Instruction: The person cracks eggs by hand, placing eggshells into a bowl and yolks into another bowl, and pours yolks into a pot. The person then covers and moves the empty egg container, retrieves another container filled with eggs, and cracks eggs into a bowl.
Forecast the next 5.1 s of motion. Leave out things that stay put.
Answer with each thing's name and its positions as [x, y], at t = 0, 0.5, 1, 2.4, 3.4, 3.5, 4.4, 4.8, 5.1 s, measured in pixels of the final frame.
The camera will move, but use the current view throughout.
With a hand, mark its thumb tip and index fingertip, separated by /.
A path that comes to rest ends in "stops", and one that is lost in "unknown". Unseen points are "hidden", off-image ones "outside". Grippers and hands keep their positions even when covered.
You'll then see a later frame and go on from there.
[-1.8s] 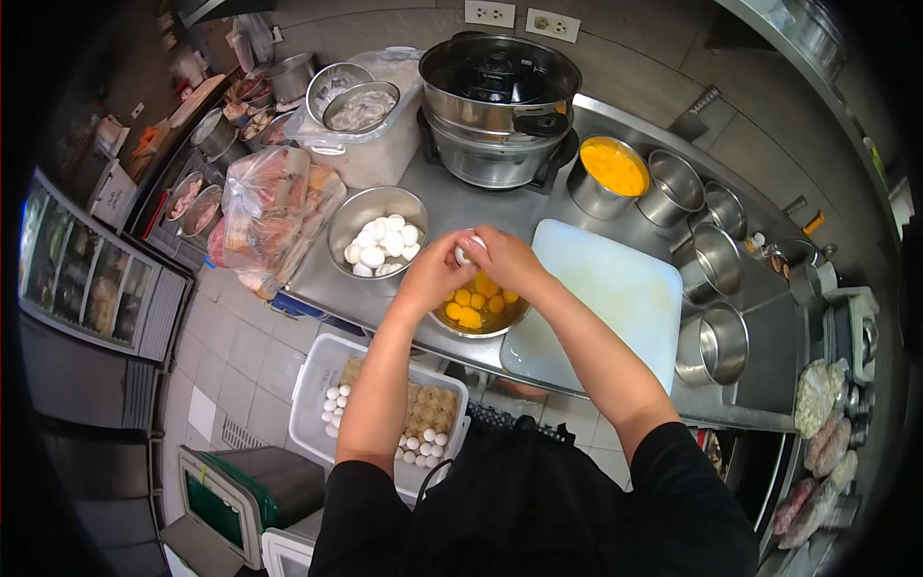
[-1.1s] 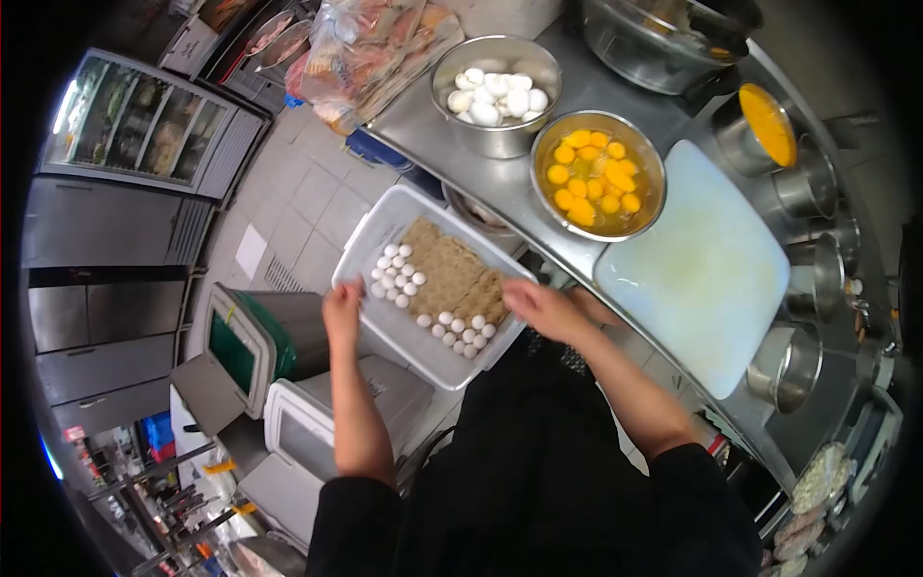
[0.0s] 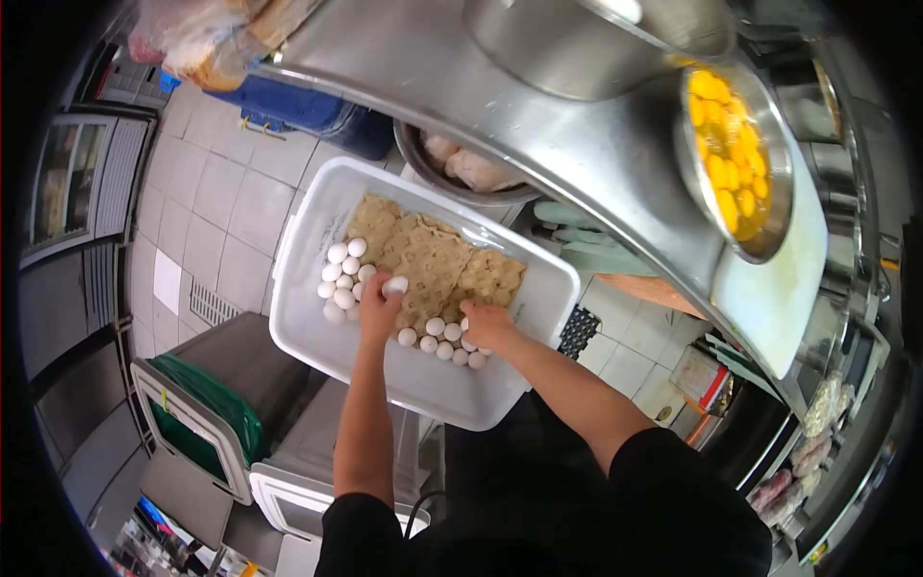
white egg: [395, 286] [619, 368] [824, 317] outside hidden hidden hidden hidden hidden
white egg: [467, 323] [722, 394] [833, 335] [840, 191] [837, 166] [834, 165] hidden hidden hidden
left hand: [395, 292]/[389, 276] [633, 371]/[626, 341] [818, 317]/[830, 301] [793, 11]/outside [834, 179]/[838, 136] [835, 180]/[839, 137] [271, 137]/[242, 96] [459, 464]/[455, 461] [419, 408]/[411, 397]
right hand: [472, 329]/[468, 308] [720, 406]/[723, 363] [824, 341]/[844, 319] [854, 174]/[830, 153] [859, 155]/[825, 145] [853, 154]/[820, 140] [903, 240]/[873, 140] [602, 391]/[596, 378] [562, 382]/[555, 367]

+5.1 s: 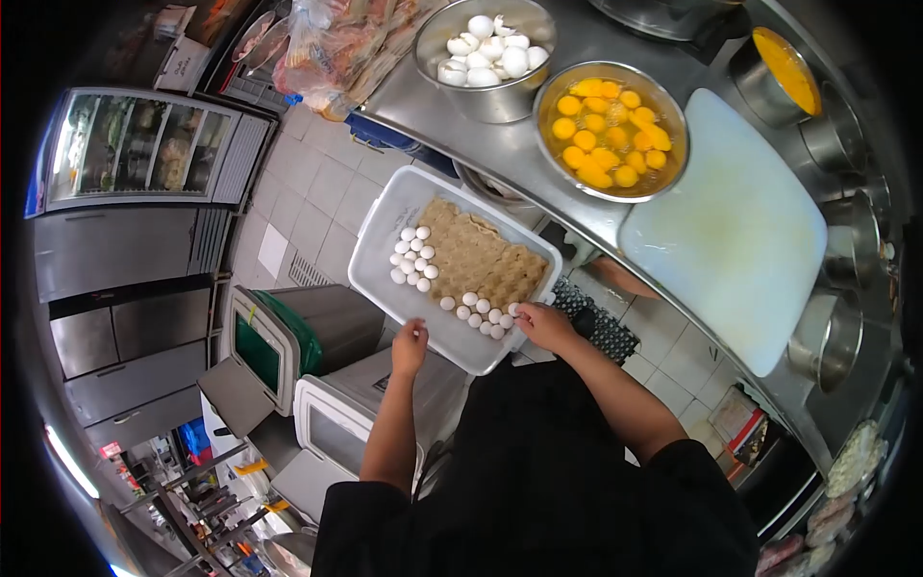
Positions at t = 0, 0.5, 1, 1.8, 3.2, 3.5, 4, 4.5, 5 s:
white egg: hidden hidden [395, 245] [407, 235] [687, 251] [678, 175] [541, 20] hidden hidden
white egg: hidden hidden [466, 285] [515, 255] [716, 276] [709, 204] [688, 132] [644, 113] [627, 54]
left hand: [424, 325]/[422, 319] [412, 268]/[410, 255] [400, 249]/[397, 236] [413, 239]/[413, 224] [689, 267]/[693, 235] [698, 166]/[689, 176] [567, 31]/[542, 11] [644, 126]/[658, 94] [602, 64]/[629, 31]
right hand: [517, 318]/[518, 309] [471, 300]/[470, 294] [465, 290]/[472, 278] [511, 256]/[524, 242] [709, 279]/[739, 263] [694, 196]/[708, 170] [676, 111]/[685, 103] [665, 87]/[639, 109] [610, 46]/[638, 45]

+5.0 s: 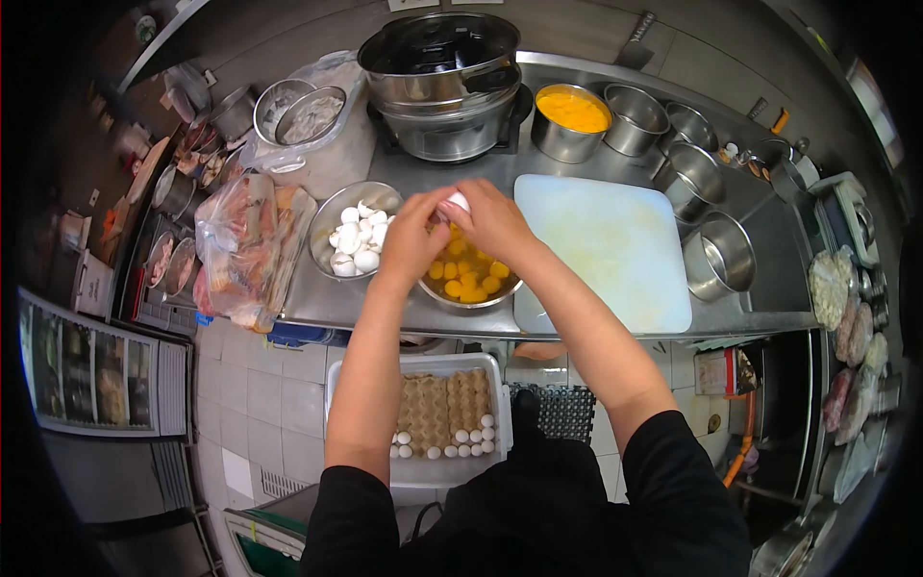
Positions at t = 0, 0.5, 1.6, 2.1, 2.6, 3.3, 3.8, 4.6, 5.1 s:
white egg: hidden hidden [453, 422] [518, 356] [577, 299] [485, 257] [466, 220] hidden hidden
white egg: hidden hidden [459, 412] [591, 333] [610, 297] [510, 250] [509, 210] [469, 232] [358, 222]
left hand: [444, 222]/[450, 189] [286, 327]/[280, 316] [461, 425]/[454, 412] [532, 361]/[522, 340] [585, 304]/[574, 286] [484, 233]/[490, 252] [488, 216]/[475, 206] [464, 245]/[466, 216] [334, 232]/[313, 203]
right hand: [444, 206]/[460, 192] [426, 383]/[423, 377] [463, 407]/[461, 397] [584, 339]/[593, 315] [606, 302]/[622, 276] [498, 254]/[492, 234] [492, 225]/[486, 198] [459, 222]/[468, 219] [363, 222]/[373, 191]

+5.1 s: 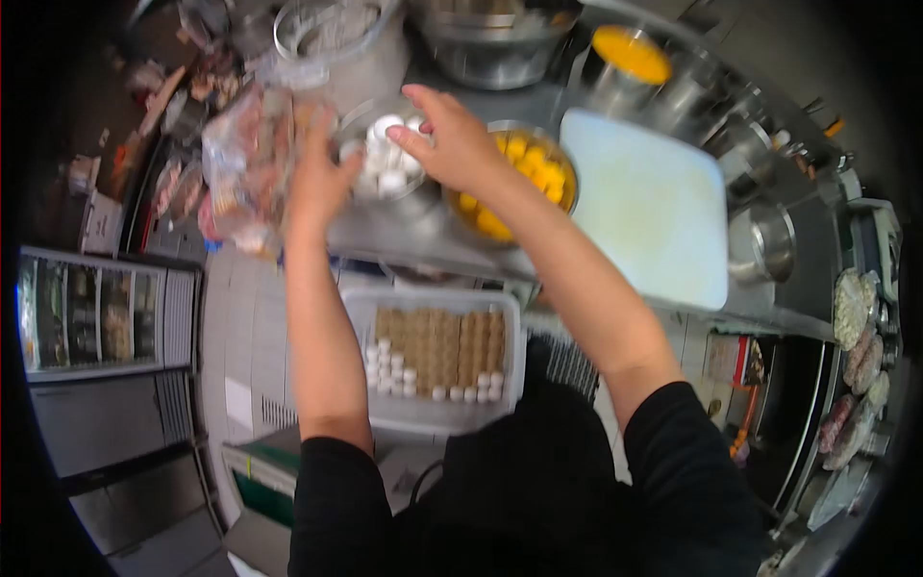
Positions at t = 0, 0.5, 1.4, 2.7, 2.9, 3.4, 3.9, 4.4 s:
white egg: hidden hidden [473, 373] [572, 189] [542, 182] [480, 115] hidden hidden
white egg: hidden [479, 375] [520, 365] [599, 190] [571, 175] [569, 148] [520, 164] [500, 125]
left hand: [356, 145]/[334, 111] [471, 375]/[469, 367] [469, 374]/[471, 360] [574, 158]/[583, 182] [554, 157]/[555, 177] [497, 112]/[492, 110] [522, 167]/[517, 141] [493, 140]/[500, 109]
right hand: [393, 131]/[408, 98] [492, 376]/[492, 376] [529, 365]/[510, 353] [586, 189]/[583, 167] [563, 178]/[555, 155] [550, 147]/[562, 122] [526, 133]/[508, 163] [491, 121]/[514, 119]

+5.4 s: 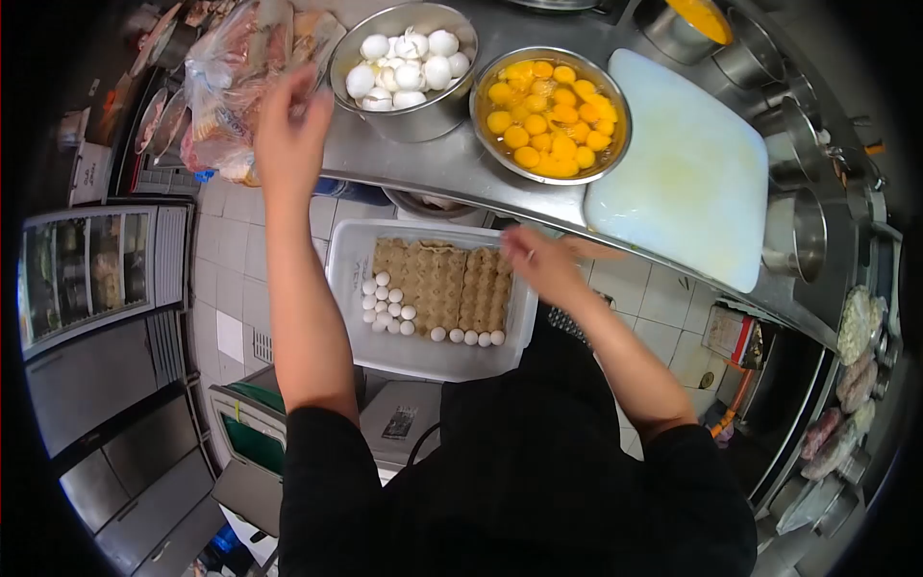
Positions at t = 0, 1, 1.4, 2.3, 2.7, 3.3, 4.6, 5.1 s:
white egg: [438, 333] [476, 299] [687, 214] [611, 71] [467, 19] hidden hidden hidden
white egg: [456, 335] [545, 312] [728, 228] [646, 86] [594, 108] [580, 57] hidden hidden
white egg: hidden hidden hidden [530, 386] [530, 386] [530, 386] hidden [474, 331]
left hand: [323, 93]/[312, 68] [477, 303]/[482, 291] [680, 219]/[677, 188] [611, 81]/[595, 85] [487, 38]/outside [591, 76]/[594, 33] [471, 328]/[467, 326] [466, 327]/[463, 318]
right hand: [506, 249]/[503, 234] [546, 320]/[536, 297] [721, 227]/[747, 210] [622, 102]/[627, 58] [609, 74]/[584, 92] [583, 37]/[591, 29] [478, 331]/[479, 333] [485, 336]/[485, 330]

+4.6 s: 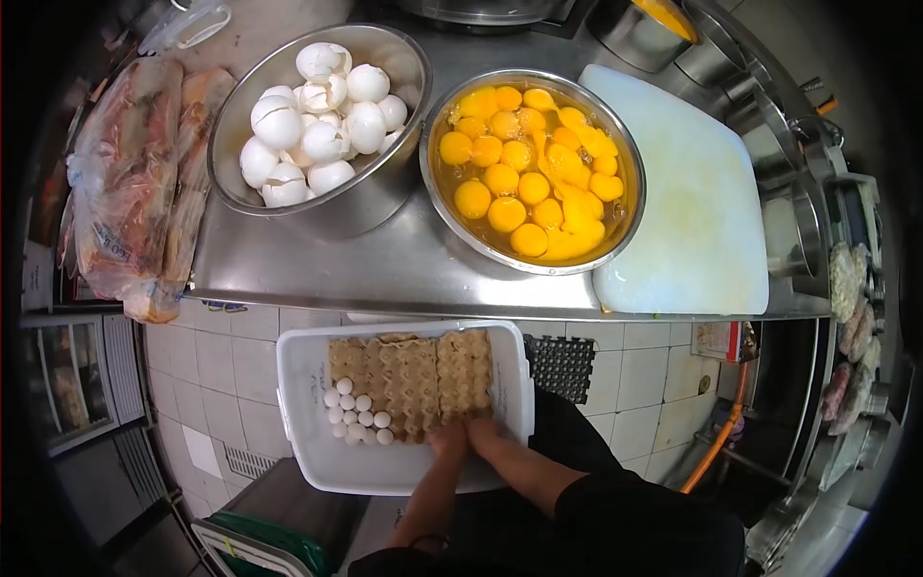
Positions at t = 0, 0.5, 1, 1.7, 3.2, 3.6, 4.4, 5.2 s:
white egg: hidden [467, 435] [710, 386] [856, 220] hidden hidden hidden hidden
white egg: [474, 448] [474, 448] [474, 448] [474, 448] [474, 448] [474, 448] hidden [713, 349]
left hand: [458, 425]/[453, 422] [452, 423]/[446, 414] [543, 417]/[532, 389] [697, 145]/[686, 166] [629, 144]/[619, 80] [392, 9]/outside [388, 409]/[385, 406] [634, 393]/[608, 359]
right hand: [467, 426]/[468, 426] [480, 437]/[478, 429] [689, 389]/[674, 342] [731, 191]/[713, 157] [641, 68]/[616, 83] [697, 30]/outside [449, 433]/[450, 422] [682, 373]/[675, 335]

